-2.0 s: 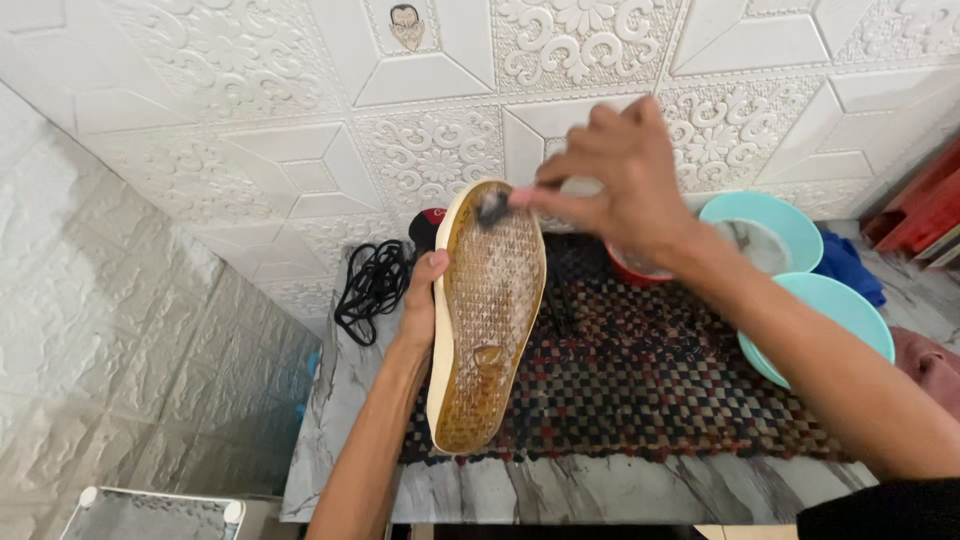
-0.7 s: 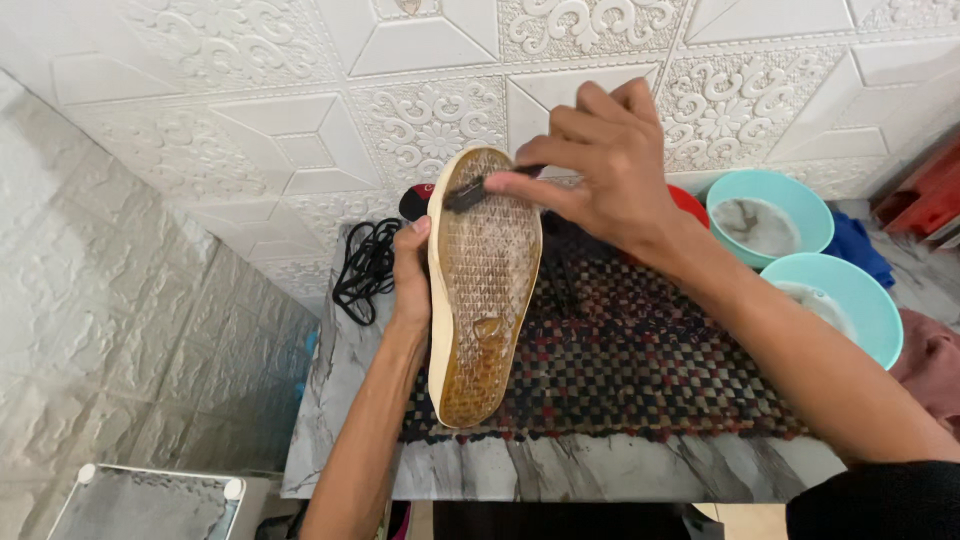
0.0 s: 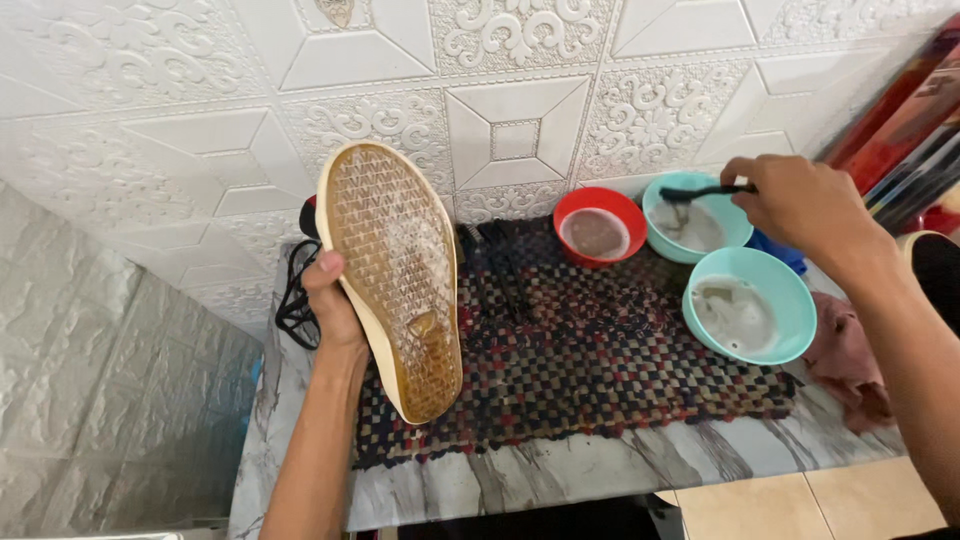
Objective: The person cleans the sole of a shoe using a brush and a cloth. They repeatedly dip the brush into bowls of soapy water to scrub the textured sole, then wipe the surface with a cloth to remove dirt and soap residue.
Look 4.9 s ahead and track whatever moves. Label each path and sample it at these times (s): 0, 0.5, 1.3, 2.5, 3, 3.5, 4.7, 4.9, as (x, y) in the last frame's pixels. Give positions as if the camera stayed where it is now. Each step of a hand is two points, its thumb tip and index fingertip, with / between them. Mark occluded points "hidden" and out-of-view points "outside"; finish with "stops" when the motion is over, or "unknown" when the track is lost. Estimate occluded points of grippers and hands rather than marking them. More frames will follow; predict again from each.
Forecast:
sneaker with tan textured sole: (393, 278) (385, 280) (383, 266) (478, 251) (463, 238) (443, 228) stops
small black scrubbing brush: (727, 189) (703, 204) (776, 254) (543, 270) (542, 265) (728, 202) (733, 228) (775, 311)
left hand: (341, 268)/(371, 225) (306, 261)/(348, 221) (312, 250)/(352, 214) (427, 191)/(455, 199) (417, 184)/(434, 170) (377, 189)/(418, 165) (367, 183)/(409, 170) (363, 178)/(404, 164)
right hand: (742, 207)/(731, 194) (706, 227)/(697, 206) (783, 277)/(773, 255) (517, 289)/(515, 292) (529, 299)/(530, 283) (744, 214)/(725, 204) (755, 251)/(737, 230) (796, 325)/(775, 307)

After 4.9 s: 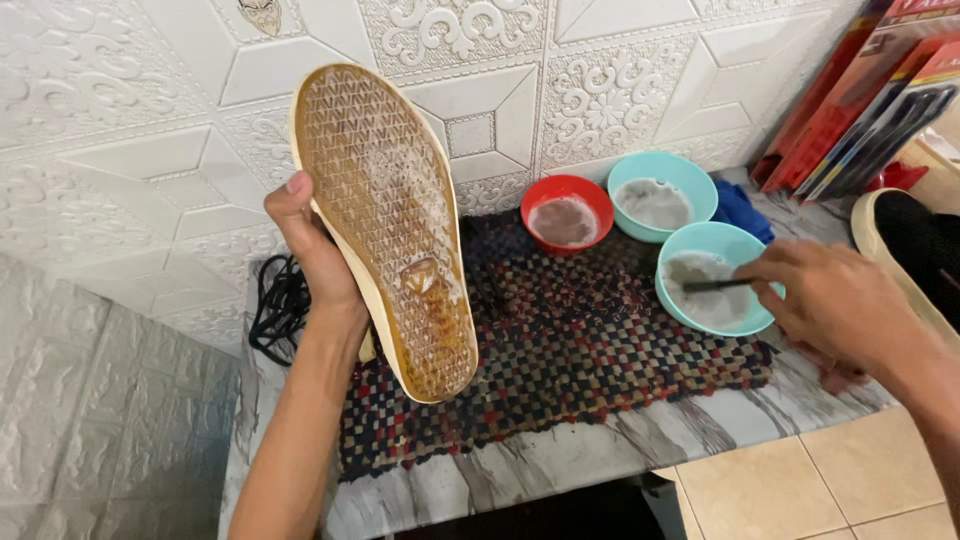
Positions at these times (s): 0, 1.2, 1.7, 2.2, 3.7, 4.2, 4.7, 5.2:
sneaker with tan textured sole: (390, 229) (430, 242) (401, 233) (383, 217) (389, 219) (423, 227) (432, 232) (454, 246)
small black scrubbing brush: (742, 280) (495, 272) (465, 261) (456, 261) (463, 276) (489, 222) (519, 170) (537, 158)
left hand: (301, 189)/(346, 170) (384, 183)/(398, 165) (357, 185)/(370, 164) (331, 163)/(343, 144) (339, 167)/(353, 147) (384, 167)/(407, 157) (382, 180)/(412, 158) (401, 195)/(454, 189)
right hand: (763, 293)/(742, 277) (476, 290)/(498, 287) (437, 307)/(473, 295) (421, 308)/(444, 296) (431, 309)/(451, 289) (464, 264)/(494, 239) (483, 210)/(511, 188) (509, 188)/(546, 176)

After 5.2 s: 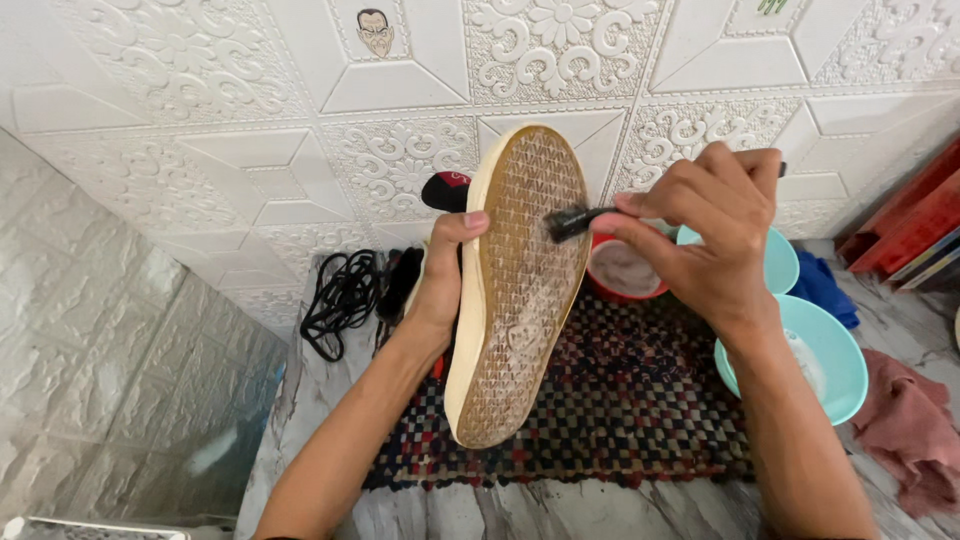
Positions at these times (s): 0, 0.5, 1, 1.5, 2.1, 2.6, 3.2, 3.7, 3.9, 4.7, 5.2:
sneaker with tan textured sole: (516, 282) (498, 276) (508, 286) (508, 295) (511, 296) (447, 249) (458, 257) (461, 254) (449, 252) (516, 300) (521, 307)
small black scrubbing brush: (618, 210) (547, 307) (577, 242) (560, 272) (584, 205) (783, 227) (758, 232) (711, 241) (791, 279) (729, 328) (633, 184)
left hand: (475, 225)/(525, 224) (490, 195)/(501, 215) (497, 209)/(495, 234) (487, 221)/(509, 232) (472, 239)/(526, 237) (384, 225)/(423, 199) (394, 229)/(437, 201) (401, 229)/(439, 199) (382, 223)/(436, 189) (480, 249)/(518, 256) (498, 255)/(488, 268)
right hand: (584, 236)/(624, 229) (522, 322)/(553, 312) (535, 288)/(571, 273) (526, 290)/(563, 279) (536, 245)/(574, 220) (807, 252)/(787, 231) (751, 257)/(745, 231) (713, 269)/(708, 250) (808, 309)/(804, 278) (686, 345)/(694, 335) (589, 232)/(612, 221)

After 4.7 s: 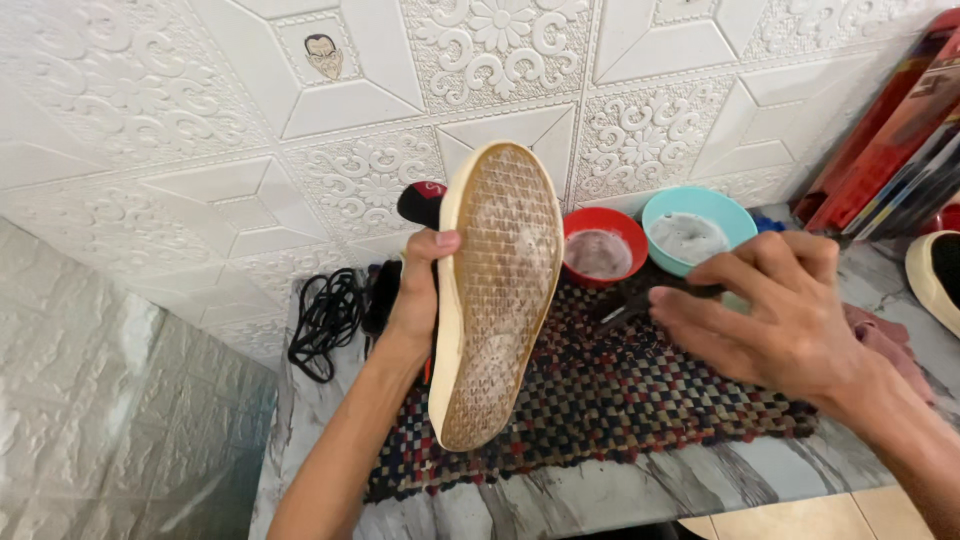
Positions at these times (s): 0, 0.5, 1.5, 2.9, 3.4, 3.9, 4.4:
sneaker with tan textured sole: (492, 294) (498, 301) (496, 300) (460, 270) (444, 252) stops
small black scrubbing brush: (690, 293) (582, 169) (546, 201) (496, 242) (495, 294) (502, 323) (517, 343)
left hand: (451, 249)/(490, 252) (470, 253)/(462, 268) (454, 250)/(462, 270) (413, 217)/(456, 217) (391, 210)/(416, 204) (395, 217)/(402, 191) (380, 225)/(404, 192)
right hand: (654, 314)/(659, 303) (549, 219)/(569, 206) (523, 213)/(543, 197) (466, 287)/(491, 267) (465, 344)/(492, 328) (470, 350)/(486, 343) (494, 361)/(514, 354)

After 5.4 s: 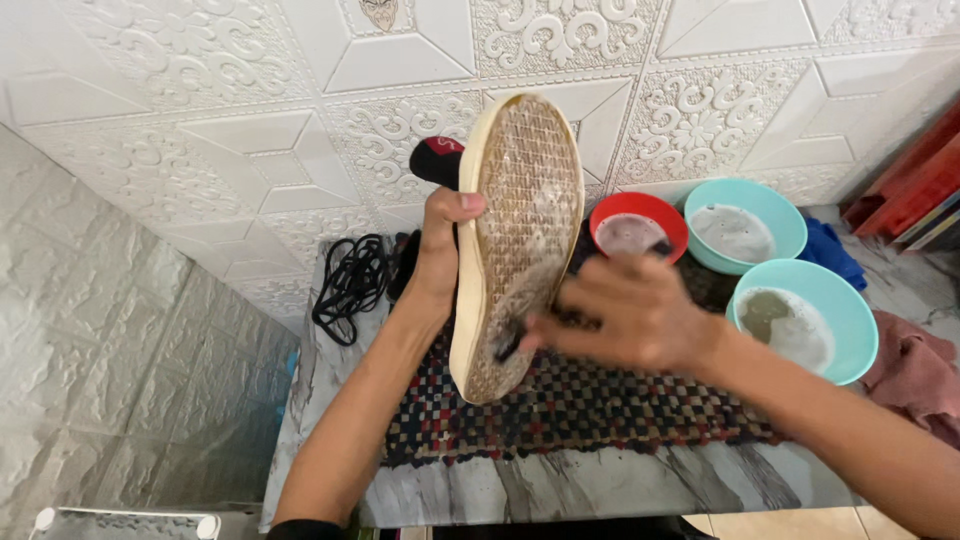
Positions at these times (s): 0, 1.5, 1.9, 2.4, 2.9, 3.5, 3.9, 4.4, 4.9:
sneaker with tan textured sole: (514, 247) (530, 271) (531, 271) (530, 263) (524, 251) (471, 221) (481, 228) stops
small black scrubbing brush: (562, 310) (609, 205) (648, 110) (637, 110) (572, 252) (750, 147) (787, 209) (759, 193) (689, 223)
left hand: (477, 204)/(501, 193) (508, 238)/(479, 239) (500, 234)/(474, 235) (495, 222)/(512, 229) (487, 214)/(508, 197) (417, 190)/(440, 181) (429, 199)/(434, 206) (426, 205)/(443, 198) (424, 205)/(451, 179)
right hand: (542, 312)/(558, 312) (561, 239)/(593, 216) (591, 144)/(624, 131) (571, 161)/(599, 143) (532, 291)/(559, 272) (736, 177)/(752, 152) (788, 229)/(771, 217) (762, 218)/(754, 196) (697, 233)/(694, 220)

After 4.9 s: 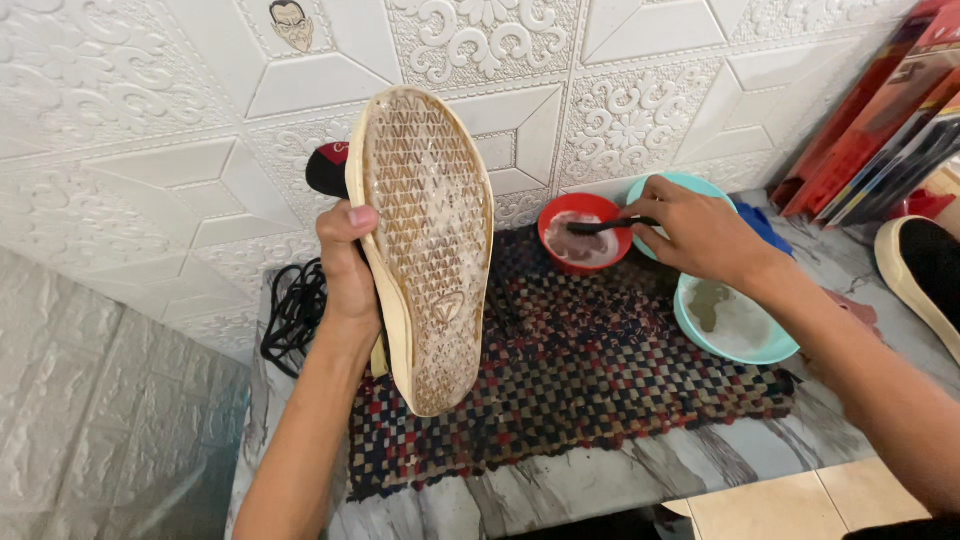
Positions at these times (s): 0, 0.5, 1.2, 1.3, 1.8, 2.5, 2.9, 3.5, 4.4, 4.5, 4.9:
sneaker with tan textured sole: (425, 249) (419, 245) (439, 260) (452, 266) (457, 278) (439, 254) (435, 246) (414, 242) (388, 236) (395, 235) (367, 224)
small black scrubbing brush: (630, 222) (768, 279) (707, 299) (676, 293) (535, 207) (536, 192) (518, 233) (509, 238) (511, 199) (505, 205) (497, 272)
left hand: (364, 229)/(391, 200) (362, 224)/(395, 193) (385, 233)/(395, 238) (405, 239)/(412, 250) (423, 244)/(465, 238) (399, 214)/(435, 198) (417, 198)/(427, 192) (362, 200)/(386, 160) (326, 196)/(344, 161) (326, 206)/(340, 171) (297, 186)/(321, 152)
right hand: (638, 232)/(634, 219) (797, 295)/(776, 278) (709, 322)/(700, 301) (670, 309)/(674, 295) (504, 231)/(522, 214) (495, 215)/(530, 208) (471, 254)/(512, 241) (466, 259)/(497, 245) (470, 232)/(489, 218) (471, 221)/(490, 211) (463, 309)/(479, 285)

